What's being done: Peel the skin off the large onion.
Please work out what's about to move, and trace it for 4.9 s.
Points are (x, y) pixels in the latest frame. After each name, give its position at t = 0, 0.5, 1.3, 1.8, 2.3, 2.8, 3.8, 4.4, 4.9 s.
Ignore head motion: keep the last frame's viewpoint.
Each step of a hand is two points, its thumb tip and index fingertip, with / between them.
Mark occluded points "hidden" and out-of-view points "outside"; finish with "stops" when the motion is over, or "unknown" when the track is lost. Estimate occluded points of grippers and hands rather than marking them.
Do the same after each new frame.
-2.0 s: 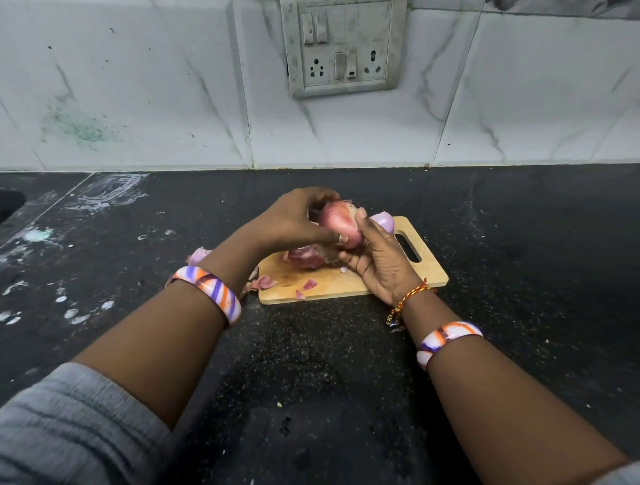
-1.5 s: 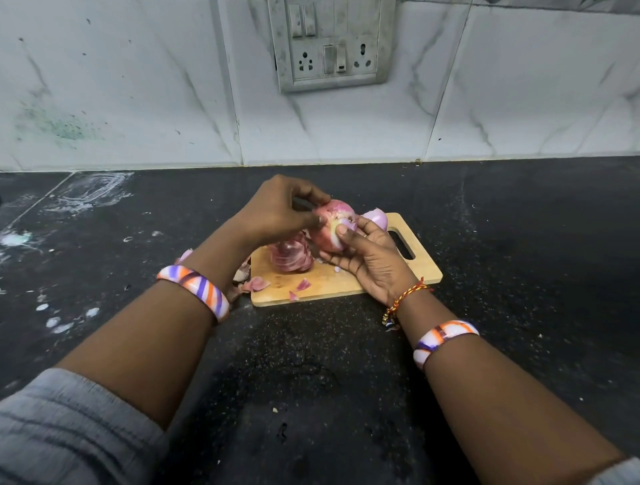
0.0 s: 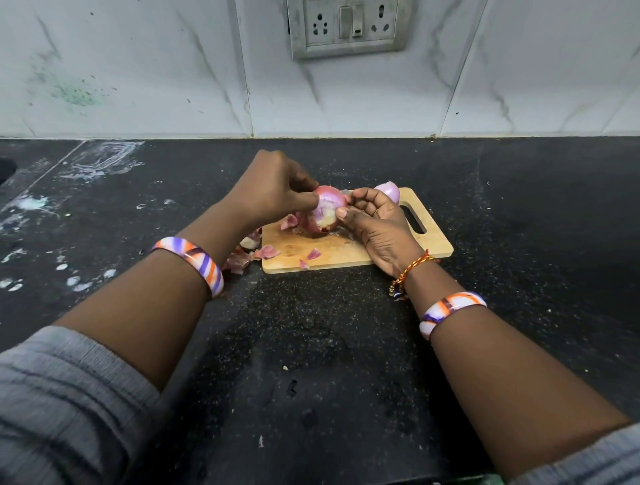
large red onion: (324, 209) (324, 209) (319, 185) (323, 191) (324, 173) (331, 182) (334, 199) (339, 197) (339, 193)
large curled piece of onion skin: (291, 222) (290, 226) (297, 221) (293, 218) (288, 214) (284, 211) (284, 250) stops
left hand: (316, 194)/(318, 183) (317, 198)/(316, 186) (314, 197)/(312, 187) (305, 204)/(310, 173) (316, 196)/(314, 148) (318, 165)/(312, 165) (312, 191)/(305, 197) (322, 191)/(315, 192) (332, 192)/(335, 163)
right hand: (336, 214)/(350, 195) (337, 213)/(348, 195) (336, 208)/(343, 177) (311, 217)/(318, 191) (323, 174)/(316, 178) (329, 179)/(325, 176) (320, 213)/(333, 183) (325, 212)/(336, 183) (341, 190)/(334, 184)

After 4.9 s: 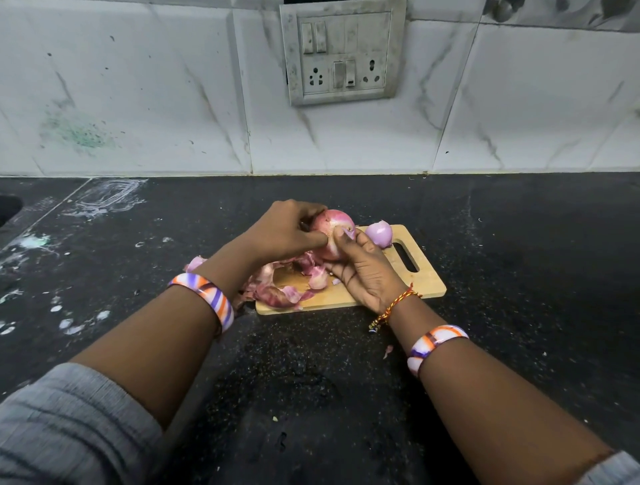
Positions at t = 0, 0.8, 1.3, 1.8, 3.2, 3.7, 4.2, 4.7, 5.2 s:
left hand: (325, 233)/(329, 205) (330, 236)/(321, 233) (332, 238)/(328, 225) (336, 241)/(323, 237) (328, 227)/(323, 226) (325, 228)/(316, 228) (325, 222)/(320, 208) (327, 227)/(323, 231) (308, 209)/(313, 204)
right hand: (334, 231)/(328, 225) (346, 225)/(326, 229) (354, 221)/(328, 229) (353, 222)/(329, 230) (348, 223)/(328, 227) (346, 224)/(324, 228) (353, 220)/(329, 226) stops

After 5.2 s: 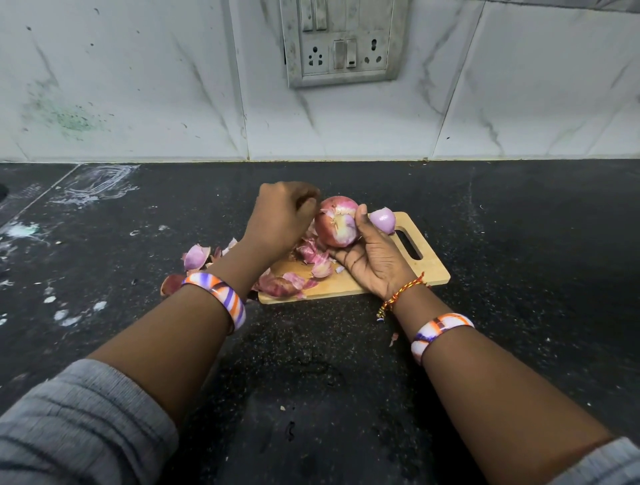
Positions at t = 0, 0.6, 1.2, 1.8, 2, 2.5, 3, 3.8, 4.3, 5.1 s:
left hand: (311, 195)/(316, 191) (310, 204)/(309, 213) (319, 200)/(316, 208) (325, 198)/(317, 200) (299, 196)/(294, 210) (304, 197)/(310, 199) (323, 213)/(309, 237) (327, 200)/(326, 203) (315, 200)/(312, 208) (345, 224)/(325, 206)

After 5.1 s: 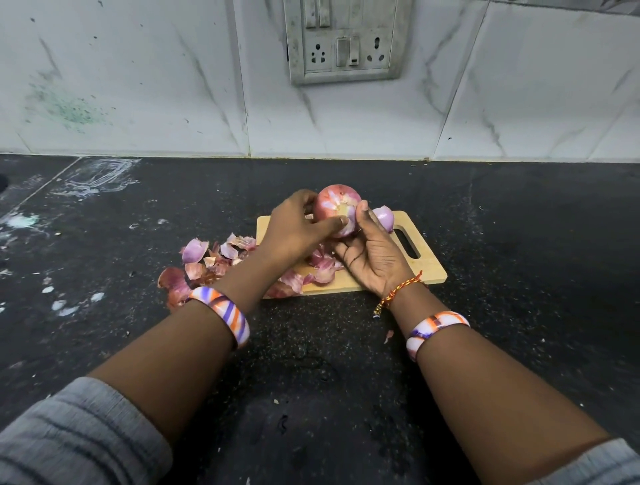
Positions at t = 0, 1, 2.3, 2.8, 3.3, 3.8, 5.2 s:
large red onion: (338, 209) (318, 225) (318, 229) (315, 229) (316, 229) (314, 223) (293, 203)
kitchen knife with black handle: hidden (382, 226) (346, 232) (338, 232) (344, 226) (346, 232) (349, 222)
left hand: (343, 221)/(324, 203) (325, 248)/(319, 211) (322, 253)/(315, 207) (319, 256)/(314, 217) (319, 256)/(314, 212) (317, 241)/(315, 207) (284, 189)/(296, 191)
right hand: (353, 204)/(335, 208) (391, 232)/(381, 237) (357, 239)/(344, 213) (347, 240)/(334, 215) (351, 238)/(342, 210) (356, 242)/(346, 212) (361, 247)/(356, 217)

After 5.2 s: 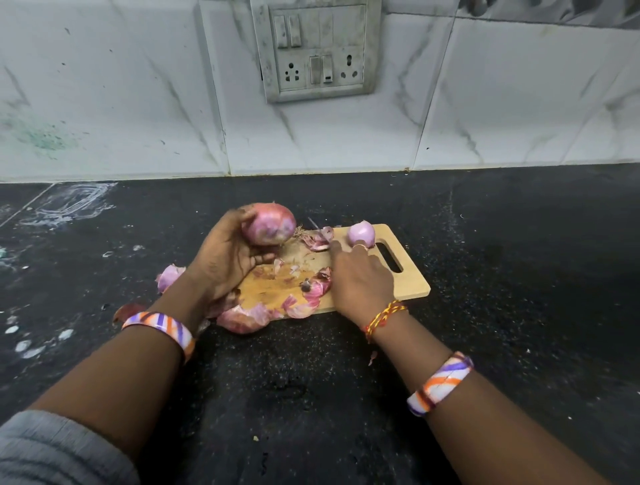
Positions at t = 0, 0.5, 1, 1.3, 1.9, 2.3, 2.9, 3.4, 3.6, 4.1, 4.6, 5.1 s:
large red onion: (269, 224) (310, 236) (300, 246) (299, 249) (302, 245) (300, 249) (303, 245) (301, 245) (298, 242) (293, 221) (296, 241) (298, 239)
kitchen knife with black handle: (328, 240) hidden hidden hidden hidden hidden hidden hidden hidden hidden (391, 294) (391, 294)
left hand: (259, 212)/(272, 211) (289, 217)/(303, 215) (278, 242)/(284, 238) (274, 243)/(282, 244) (280, 239)/(285, 236) (274, 238)/(279, 244) (279, 237)/(282, 234) (259, 224)/(267, 234) (257, 218)/(257, 235) (275, 208)/(278, 221) (270, 230)/(275, 230) (278, 236)/(275, 226)
right hand: (341, 264)/(336, 234) (303, 233)/(308, 215) (292, 263)/(298, 221) (292, 265)/(297, 222) (296, 265)/(301, 226) (295, 267)/(300, 227) (297, 263)/(302, 226) (301, 260)/(302, 224) (302, 259)/(300, 224) (289, 237)/(286, 207) (286, 253)/(291, 220) (286, 253)/(294, 218)

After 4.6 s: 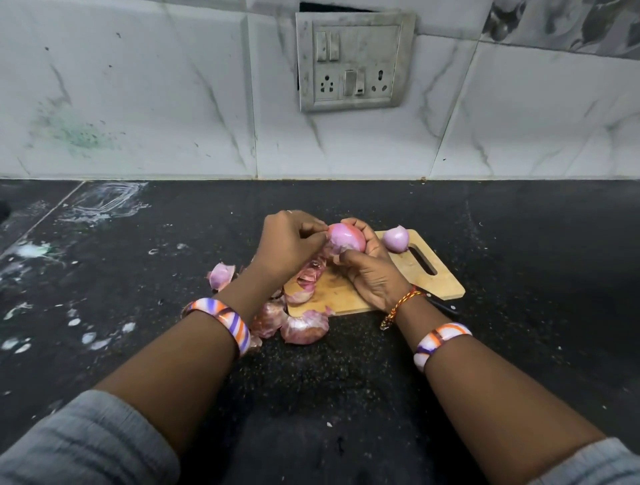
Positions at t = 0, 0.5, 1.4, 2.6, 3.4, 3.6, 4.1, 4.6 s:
left hand: (320, 233)/(324, 233) (329, 238)/(324, 229) (329, 235)/(328, 238) (325, 233)/(327, 236) (325, 237)/(323, 240) (310, 220)/(312, 228) (322, 225)/(326, 216) (330, 235)/(327, 237)

